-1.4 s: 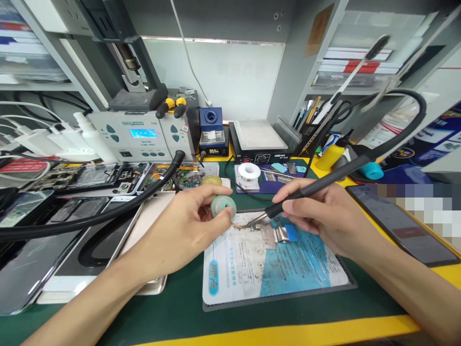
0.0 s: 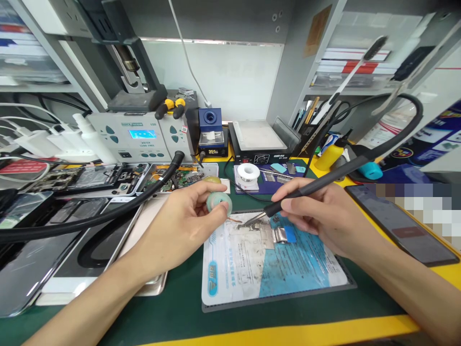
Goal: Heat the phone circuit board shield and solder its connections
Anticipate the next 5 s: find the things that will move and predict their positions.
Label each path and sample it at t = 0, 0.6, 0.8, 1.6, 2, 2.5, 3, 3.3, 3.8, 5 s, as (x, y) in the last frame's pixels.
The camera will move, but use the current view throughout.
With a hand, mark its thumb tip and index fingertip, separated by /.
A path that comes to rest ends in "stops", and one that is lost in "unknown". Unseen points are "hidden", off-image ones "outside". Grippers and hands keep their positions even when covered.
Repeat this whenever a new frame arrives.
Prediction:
black soldering iron: (310, 188) (308, 189) (308, 190) (304, 181) (299, 179) stops
right hand: (278, 203)/(276, 203) (277, 204)/(274, 204) (277, 205)/(275, 204) (273, 187)/(285, 208) (265, 187)/(280, 204) (265, 186)/(280, 205) (265, 188)/(278, 202) stops

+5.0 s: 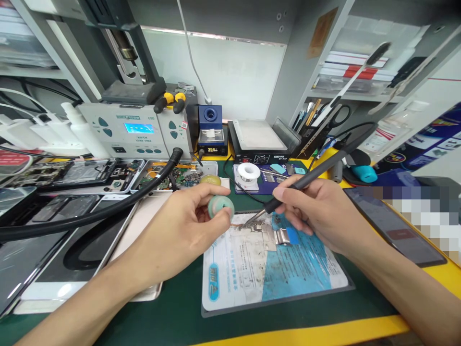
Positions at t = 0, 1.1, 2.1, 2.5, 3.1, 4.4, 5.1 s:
green desoldering wick spool: (221, 208) (222, 209) (221, 210) (222, 210) (222, 209) (211, 198) (192, 183)
black soldering iron: (303, 183) (304, 184) (305, 188) (306, 188) (307, 187) (316, 176) (324, 176)
left hand: (239, 209)/(230, 197) (237, 209)/(229, 199) (237, 208)/(230, 197) (238, 208)/(229, 199) (239, 207)/(231, 197) (227, 197)/(218, 184) (210, 183)/(198, 172)
right hand: (269, 188)/(281, 203) (274, 190)/(283, 200) (279, 201)/(277, 201) (279, 200)/(277, 200) (279, 202)/(279, 201) (287, 184)/(291, 194) (300, 169)/(297, 204)

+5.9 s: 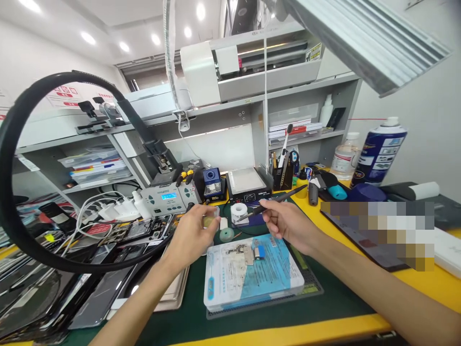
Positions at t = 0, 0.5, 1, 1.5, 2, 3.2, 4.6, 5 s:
black soldering iron: (274, 201) (274, 201) (277, 202) (274, 208) (272, 210) (270, 214) (267, 215) (266, 216)
blue-handled metal clip with small circuit board: (251, 253) (250, 253) (249, 254) (232, 255) (224, 255) stops
left hand: (221, 218)/(218, 215) (263, 259)/(261, 258) (229, 276)/(251, 268) (225, 264)/(221, 262) (214, 265)/(216, 255) (209, 264)/(212, 255) (211, 266)/(211, 260) (210, 267)/(211, 261)
right hand: (258, 201)/(267, 218) (261, 198)/(268, 214) (260, 202)/(267, 215) (252, 216)/(262, 224) (251, 219)/(264, 228) (250, 220)/(259, 226) stops

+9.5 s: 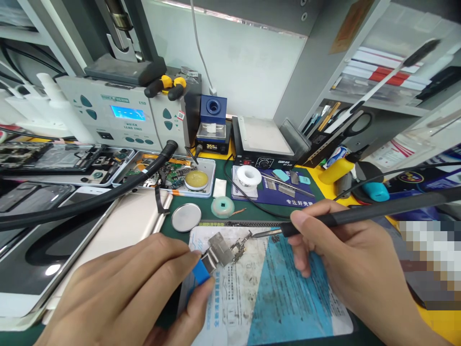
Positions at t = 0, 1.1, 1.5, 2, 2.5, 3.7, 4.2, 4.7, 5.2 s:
left hand: (197, 278)/(200, 264) (198, 269)/(201, 256) (195, 270)/(198, 256) (195, 272)/(197, 257) (197, 271)/(198, 257) (194, 271)/(199, 256) (194, 272)/(198, 257) (196, 271)/(200, 255) (193, 269)/(197, 254)
right hand: (287, 208)/(298, 233) (287, 206)/(299, 230) (284, 208)/(298, 234) (284, 208)/(297, 234) (285, 209)/(298, 235) (296, 207)/(294, 217) (283, 217)/(290, 233) (281, 218)/(288, 235) (285, 216)/(290, 233)

